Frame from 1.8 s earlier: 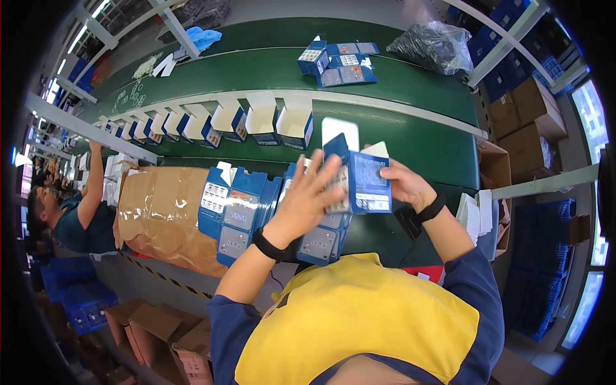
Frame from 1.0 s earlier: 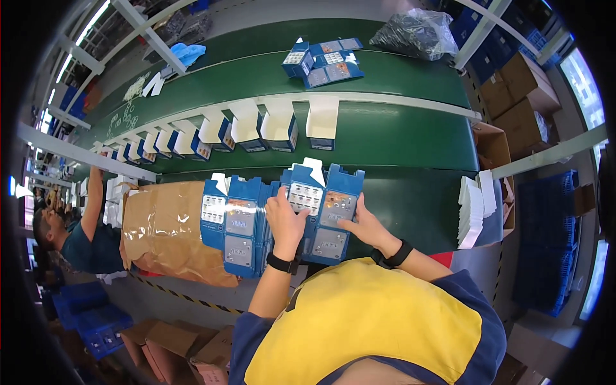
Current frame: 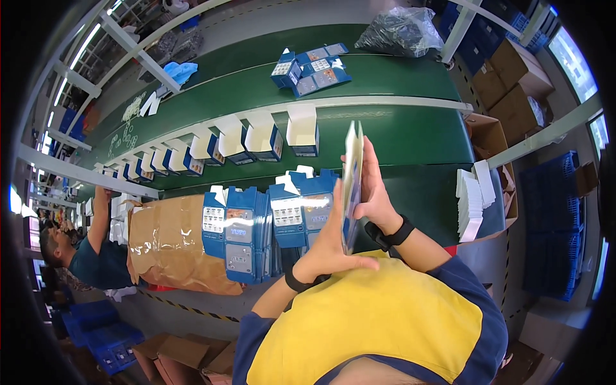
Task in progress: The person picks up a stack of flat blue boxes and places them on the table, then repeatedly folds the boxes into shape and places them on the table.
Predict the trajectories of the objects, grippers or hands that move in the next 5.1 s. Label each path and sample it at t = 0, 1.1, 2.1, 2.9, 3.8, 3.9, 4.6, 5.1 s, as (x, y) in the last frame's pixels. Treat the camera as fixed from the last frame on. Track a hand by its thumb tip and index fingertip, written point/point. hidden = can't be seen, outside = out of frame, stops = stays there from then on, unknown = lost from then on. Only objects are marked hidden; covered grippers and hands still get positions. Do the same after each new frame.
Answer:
blue folding carton: (352, 188) (352, 178) (305, 246) (303, 131) (293, 132) stops
blue folding carton: (304, 212) (304, 212) (304, 212) (304, 212) (284, 221) (283, 222) (336, 206) (341, 201)
left hand: (360, 247)/(338, 192) (352, 232)/(338, 198) (338, 255)/(305, 225) (292, 225)/(262, 201) (276, 207)/(262, 195) (274, 207)/(260, 194) (332, 228)/(314, 187) (344, 227)/(339, 205)
right hand: (356, 222)/(360, 141) (352, 198)/(342, 160) (333, 226)/(315, 196) (327, 142)/(337, 113) (316, 248)/(311, 220) (314, 249)/(308, 220) (364, 232)/(347, 154) (363, 197)/(342, 157)

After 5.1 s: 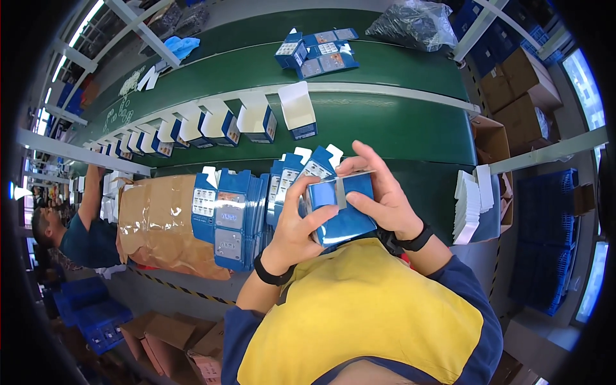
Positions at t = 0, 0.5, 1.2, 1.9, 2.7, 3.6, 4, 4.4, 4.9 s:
blue folding carton: (341, 207) (328, 213) (332, 180) (295, 104) stops
blue folding carton: (321, 164) (321, 164) (315, 181) (310, 192) (342, 182) (346, 189) (342, 194) (337, 199) (343, 195)
left hand: (340, 229)/(338, 207) (332, 234)/(319, 202) (330, 210)/(340, 190) (296, 197)/(284, 188) (352, 240)/(318, 176) (343, 218)/(344, 196) (342, 220)/(333, 188) (335, 218)/(332, 184) (358, 223)/(331, 173)
right hand: (366, 202)/(345, 152) (331, 209)/(323, 178) (357, 137)/(339, 133) (377, 147)/(376, 148) (356, 214)/(362, 119) (369, 187)/(355, 126) (352, 204)/(344, 161) (341, 192)/(329, 157) (354, 162)/(349, 133)

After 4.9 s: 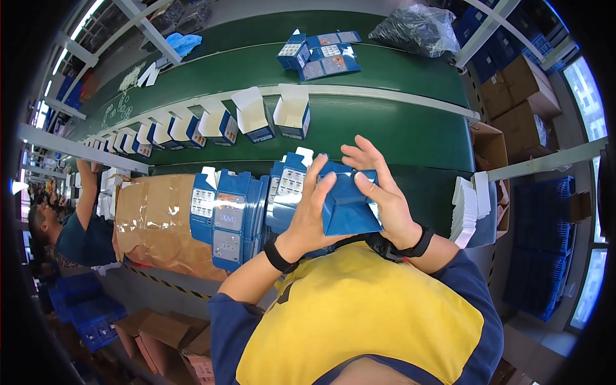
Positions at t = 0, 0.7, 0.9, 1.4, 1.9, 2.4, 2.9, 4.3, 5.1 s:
blue folding carton: (348, 202) (320, 220) (312, 211) (324, 104) (311, 111) stops
blue folding carton: (293, 188) (293, 188) (293, 188) (293, 188) (296, 200) (301, 206) (350, 180) (357, 211) (364, 203)
left hand: (362, 229)/(340, 181) (360, 239)/(316, 174) (353, 232)/(314, 173) (285, 185)/(261, 157) (298, 212)/(267, 191) (287, 192)/(264, 183) (337, 220)/(310, 167) (347, 231)/(344, 204) (358, 230)/(334, 180)
right hand: (362, 171)/(356, 140) (384, 198)/(373, 128) (371, 195)/(358, 122) (335, 129)/(336, 105) (345, 159)/(349, 162) (339, 226)/(327, 187) (342, 215)/(362, 138) (348, 210)/(344, 182) (385, 141)/(365, 129)

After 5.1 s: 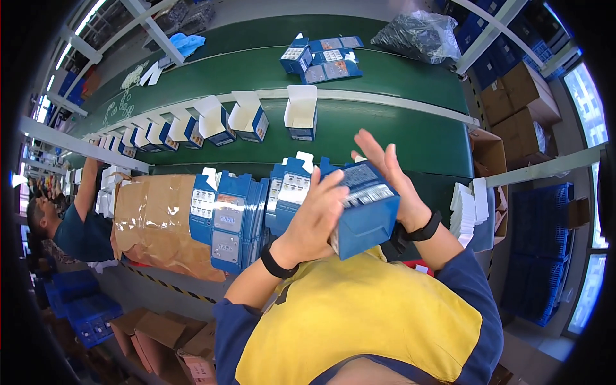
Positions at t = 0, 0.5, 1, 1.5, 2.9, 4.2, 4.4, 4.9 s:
blue folding carton: (364, 207) (332, 114) (324, 121) stops
blue folding carton: (296, 190) (296, 190) (312, 193) (358, 208) (377, 198) (351, 122) stops
blue folding carton: hidden hidden hidden (320, 173) (320, 173) (320, 173) (320, 173) (363, 235)
left hand: (357, 233)/(336, 183) (304, 215)/(279, 184) (301, 202)/(279, 188) (332, 230)/(307, 180) (349, 224)/(354, 196) (315, 213)/(287, 181) (311, 214)/(289, 186) (320, 221)/(301, 187)
right hand: (385, 147)/(366, 134) (332, 139)/(350, 102) (363, 190)/(349, 183) (356, 241)/(358, 160) (354, 202)/(348, 174) (352, 149)/(374, 121) (364, 178)/(365, 174) (344, 228)/(348, 203)

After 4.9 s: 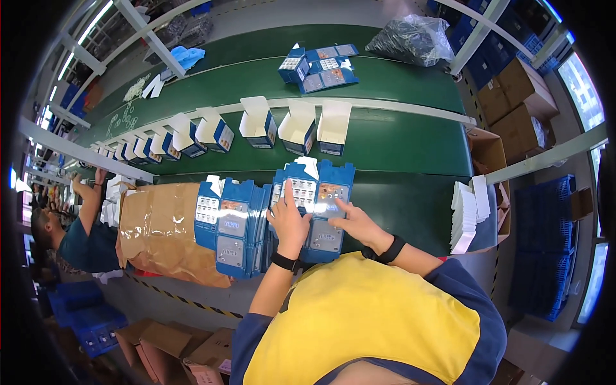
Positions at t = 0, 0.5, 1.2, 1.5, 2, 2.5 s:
blue folding carton: (316, 207) (305, 192) (457, 91) (444, 100) (420, 127) (431, 125)
left hand: (306, 217)/(285, 184) (276, 181)/(274, 176) (356, 199)/(342, 149) (366, 212)/(367, 184) (360, 215)/(347, 176) (351, 224)/(342, 177)
right hand: (328, 221)/(333, 199) (332, 248)/(326, 210) (404, 211)/(386, 128) (395, 166)/(383, 125) (379, 200)/(365, 153) (353, 202)/(343, 170)

